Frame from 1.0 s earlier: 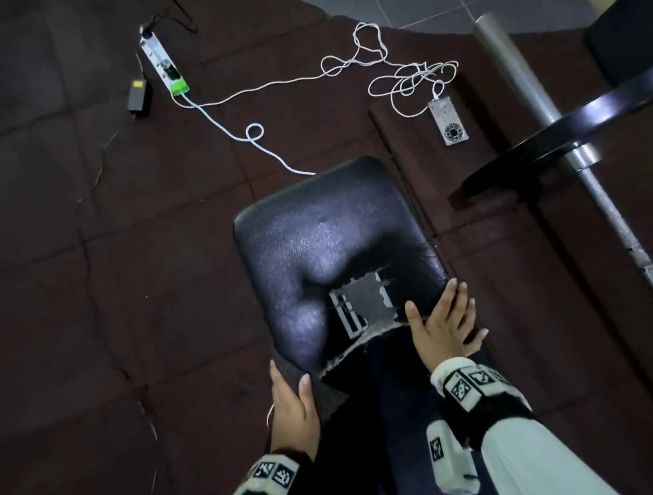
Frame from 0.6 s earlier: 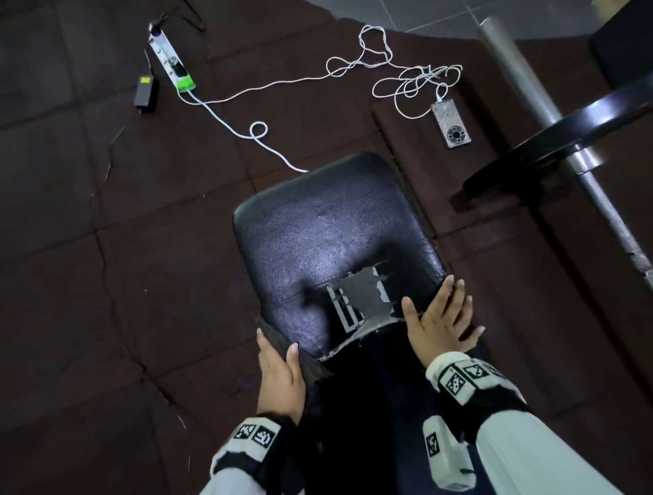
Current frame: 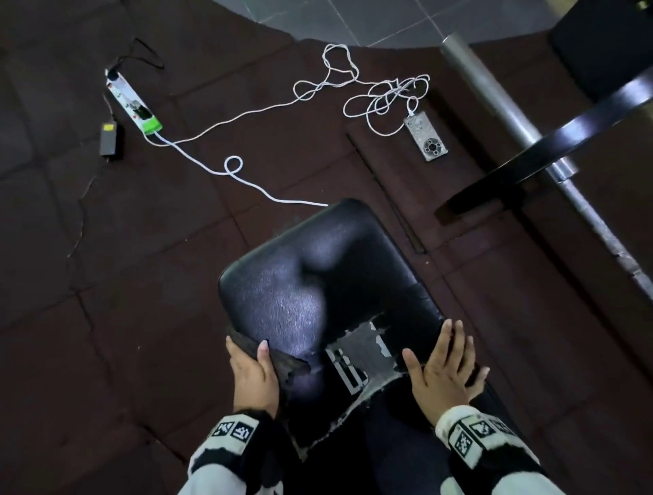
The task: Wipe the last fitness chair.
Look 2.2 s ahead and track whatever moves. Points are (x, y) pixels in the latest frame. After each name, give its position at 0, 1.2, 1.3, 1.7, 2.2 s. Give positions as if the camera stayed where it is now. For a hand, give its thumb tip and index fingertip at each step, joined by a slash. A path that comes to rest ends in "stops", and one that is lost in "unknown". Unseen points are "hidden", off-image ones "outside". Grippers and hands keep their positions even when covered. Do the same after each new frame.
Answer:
dark gray wiping cloth: (273, 356) (268, 253) (272, 251) (311, 228) (353, 216)
left hand: (261, 347)/(228, 338) (260, 257)/(253, 243) (266, 250)/(260, 238) (307, 229)/(301, 214) (364, 215)/(362, 196)
right hand: (409, 348)/(451, 323) (436, 349)/(477, 340) (436, 348)/(475, 348) (447, 340)/(472, 348) (468, 351)/(471, 345)

